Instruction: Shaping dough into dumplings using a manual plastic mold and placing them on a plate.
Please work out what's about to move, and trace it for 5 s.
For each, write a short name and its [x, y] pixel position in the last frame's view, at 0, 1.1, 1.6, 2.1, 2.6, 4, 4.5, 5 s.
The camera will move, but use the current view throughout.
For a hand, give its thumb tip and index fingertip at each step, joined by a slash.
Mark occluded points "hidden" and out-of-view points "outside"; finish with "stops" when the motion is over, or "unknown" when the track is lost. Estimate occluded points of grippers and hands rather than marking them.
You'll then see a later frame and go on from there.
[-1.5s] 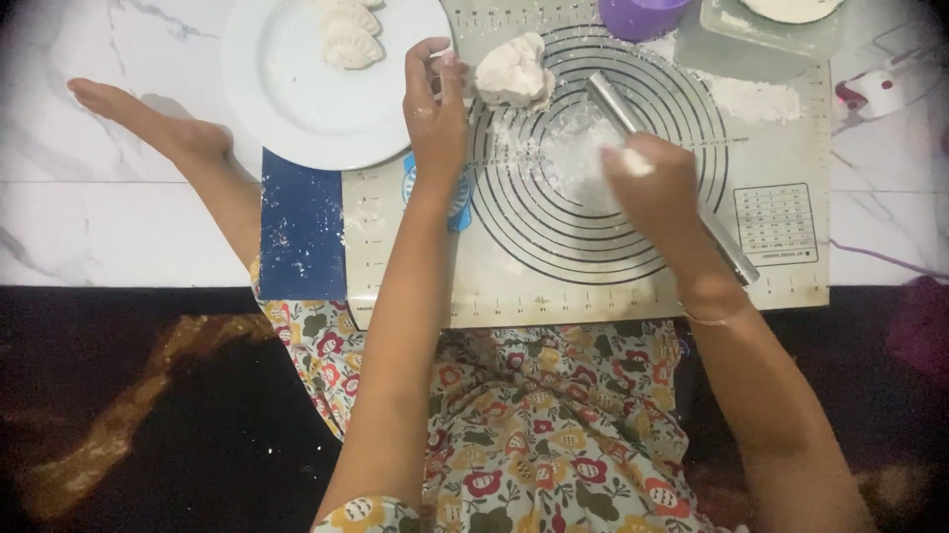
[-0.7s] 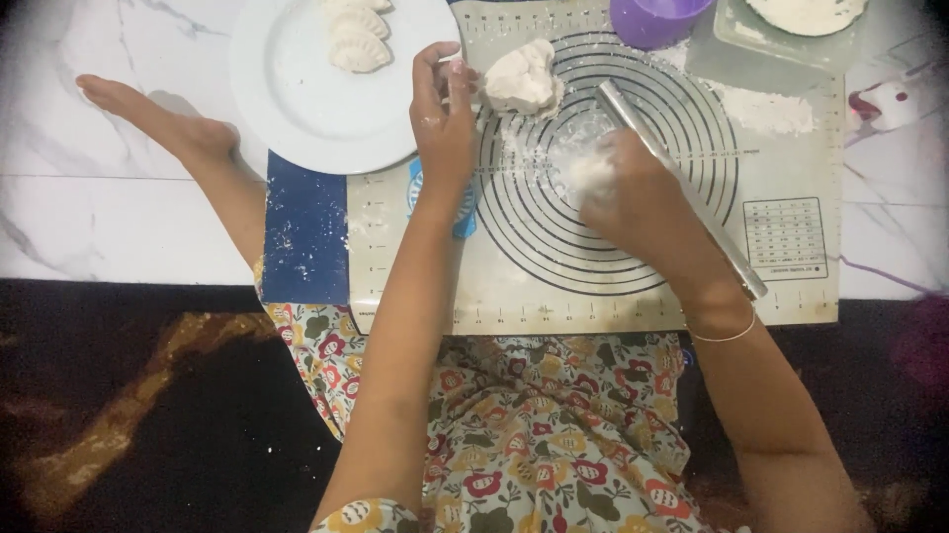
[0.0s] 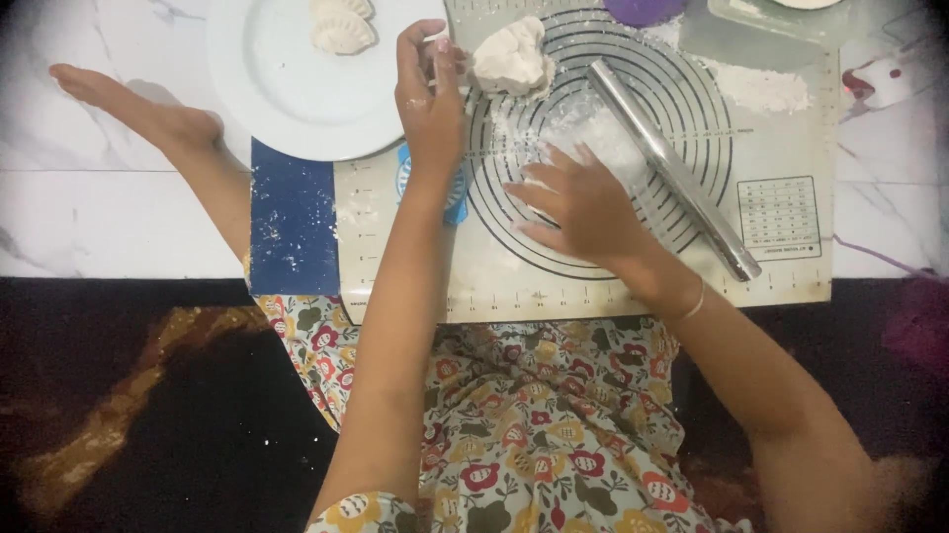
white dough ball: hidden hidden hidden [555, 142] [646, 93] [592, 155] [585, 155] [596, 163]
left hand: [447, 48]/[444, 24] [444, 67]/[434, 38] [441, 69]/[429, 36] [486, 87]/[489, 67] [648, 109]/[614, 49] [580, 88]/[597, 149] [571, 87]/[585, 148] [627, 171]/[614, 136]
right hand: [519, 224]/[508, 186] [505, 180]/[518, 176] [502, 173]/[512, 172] [526, 129]/[530, 135] [699, 77]/[669, 31] [756, 126]/[653, 92] [696, 82]/[613, 87] [606, 149]/[578, 166]

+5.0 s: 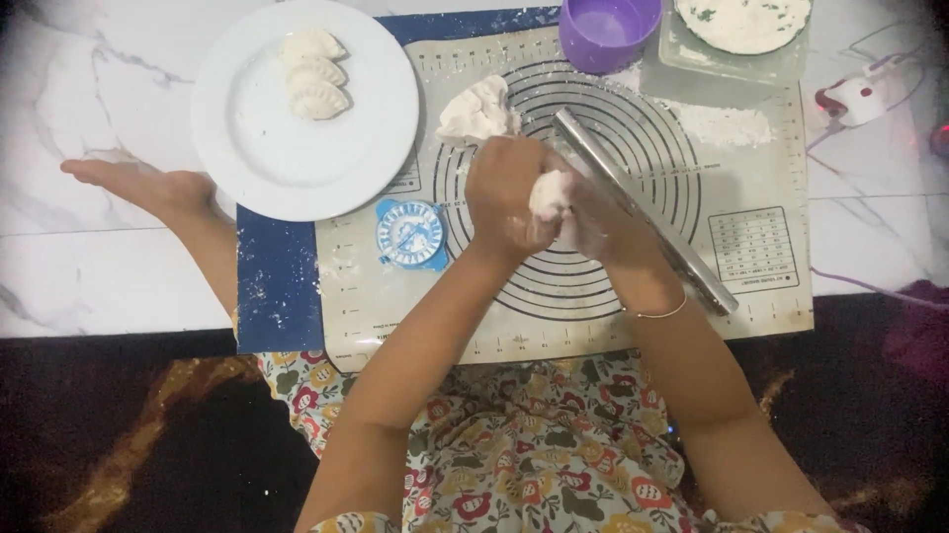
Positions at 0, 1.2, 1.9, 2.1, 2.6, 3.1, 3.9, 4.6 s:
white dough ball: [549, 194] [581, 155] [499, 242] [494, 243] hidden hidden [511, 180] [538, 195]
left hand: [566, 205]/[560, 169] [457, 161]/[488, 107] [409, 138]/[440, 98] [412, 135]/[444, 98] [417, 125]/[448, 101] [405, 120]/[443, 95] [384, 122]/[423, 93] [389, 118]/[428, 92]
right hand: [561, 179]/[538, 196] [556, 162]/[557, 136] [469, 264]/[488, 204] [470, 260]/[499, 188] [469, 245]/[482, 221] [469, 226]/[478, 205] [497, 179]/[511, 155] [507, 191]/[520, 195]

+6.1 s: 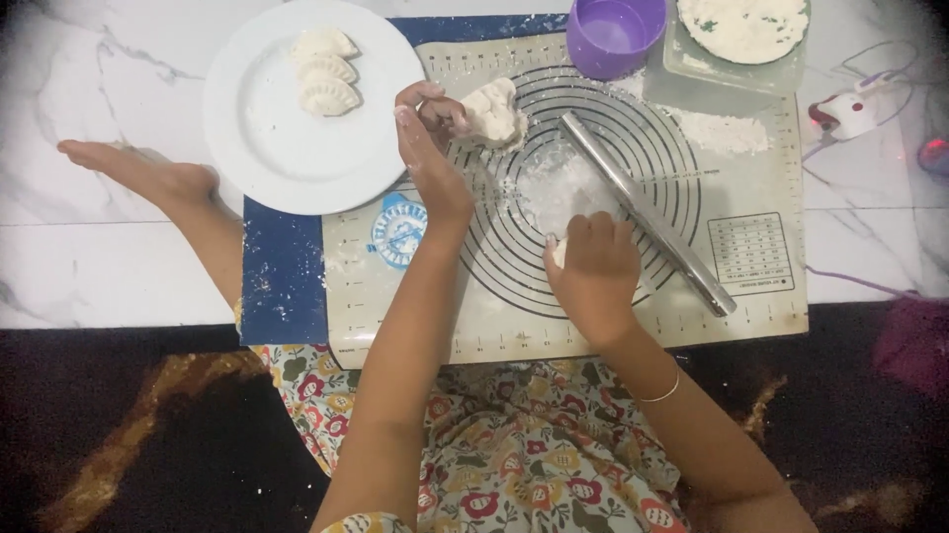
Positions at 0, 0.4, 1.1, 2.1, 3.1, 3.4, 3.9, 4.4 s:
white dough ball: [562, 252] [533, 240] hidden [510, 229] [578, 151] [536, 162] [513, 181] [490, 169]
left hand: [400, 113]/[443, 90] [402, 111]/[444, 91] [402, 110]/[446, 89] [403, 114]/[448, 95] [586, 178]/[560, 118] [505, 135]/[543, 121] [475, 124]/[531, 158] [454, 110]/[491, 149]
right hand: [556, 238]/[578, 232] [507, 236]/[544, 217] [503, 257]/[509, 231] [502, 217]/[504, 212] [585, 188]/[596, 119] [634, 194]/[583, 146] [677, 164]/[620, 139] [532, 153]/[536, 151]

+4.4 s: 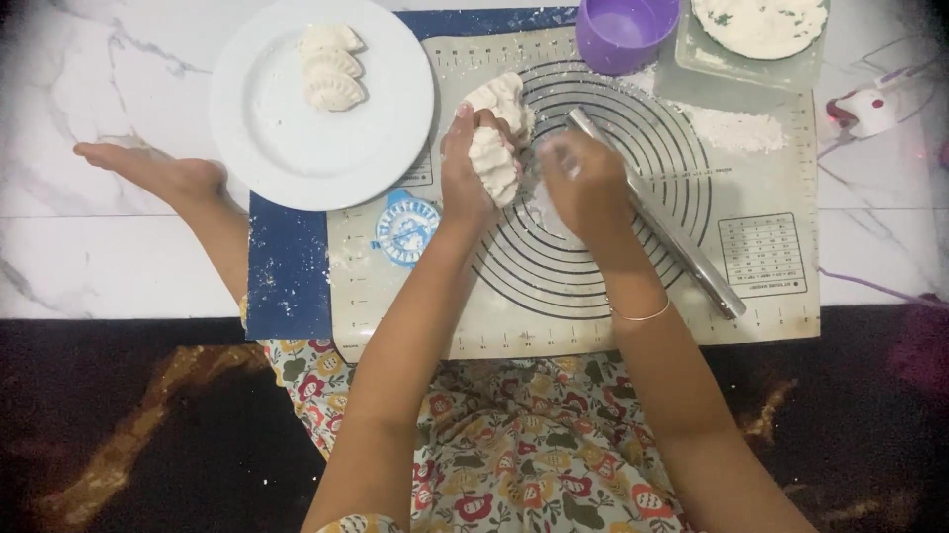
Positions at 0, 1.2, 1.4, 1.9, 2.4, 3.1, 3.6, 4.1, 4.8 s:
white dough ball: [494, 164] [478, 161] [475, 161] [494, 171] [524, 186] [536, 192] [549, 193] [556, 169] [556, 190]
left hand: [457, 104]/[495, 144] [419, 106]/[484, 86] [421, 109]/[484, 86] [449, 113]/[517, 87] [504, 115]/[557, 90] [536, 155]/[575, 120] [529, 136]/[577, 119] [514, 127]/[571, 140] [537, 132]/[569, 159]
right hand: [538, 148]/[542, 146] [525, 173]/[521, 158] [500, 181]/[487, 162] [488, 209]/[506, 171] [455, 229]/[486, 141] [490, 193]/[515, 162] [519, 171]/[526, 179] [551, 164]/[533, 135] [654, 158]/[584, 152]

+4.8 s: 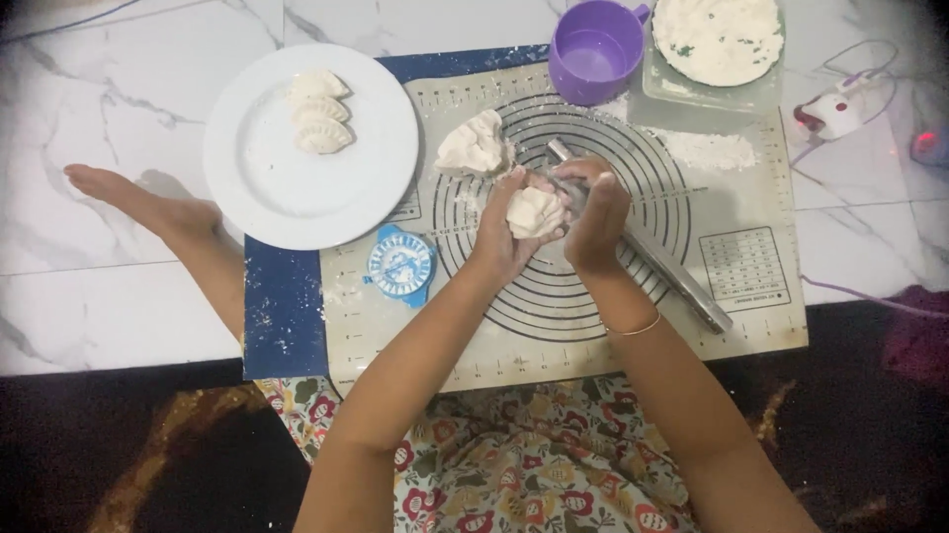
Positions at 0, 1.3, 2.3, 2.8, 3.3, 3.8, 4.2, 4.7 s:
white dough ball: [535, 212] [547, 246] [522, 223] [518, 224] [545, 204] [571, 185] [567, 194] [540, 241]
left hand: [514, 158]/[546, 181] [535, 238]/[560, 216] [526, 201]/[538, 175] [552, 223]/[545, 222] [551, 227]/[541, 154] [500, 185]/[510, 146] [500, 191]/[524, 167] [473, 179]/[511, 159]
right hand: [621, 179]/[557, 176] [579, 209]/[537, 212] [606, 172]/[554, 180] [599, 172]/[547, 187] [519, 185]/[527, 174] [557, 162]/[554, 162] [553, 161]/[558, 173] [533, 241]/[544, 242]

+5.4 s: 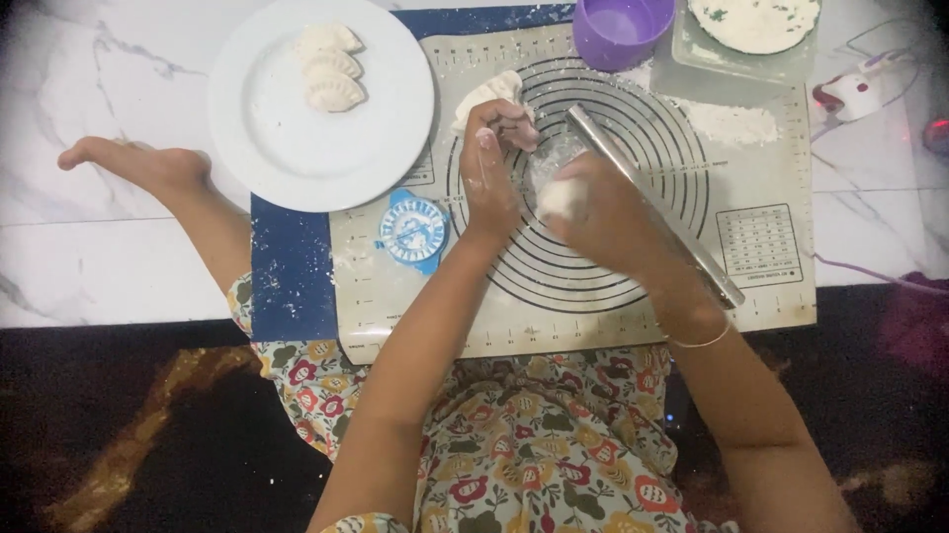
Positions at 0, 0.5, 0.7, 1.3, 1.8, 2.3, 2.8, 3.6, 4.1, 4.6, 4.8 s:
white dough ball: [562, 198] [531, 234] [527, 233] [516, 230] [516, 224] [532, 203] [519, 212] [501, 224] [501, 215] [507, 210] [534, 174]
left hand: [475, 131]/[520, 112] [476, 123]/[511, 105] [474, 119]/[510, 103] [474, 119]/[512, 108] [469, 124]/[508, 111] [457, 124]/[501, 115] [459, 124]/[504, 124] [452, 125]/[489, 117] [455, 122]/[491, 118] [432, 118]/[474, 110] [428, 116]/[470, 102]
right hand: [554, 213]/[558, 185] [507, 254]/[512, 205] [504, 252]/[511, 224] [511, 218]/[517, 208] [510, 220]/[518, 209] [535, 217]/[538, 191] [490, 249]/[505, 215] [496, 216]/[501, 205] [496, 211]/[500, 204] [492, 217]/[509, 203] [529, 186]/[524, 164]

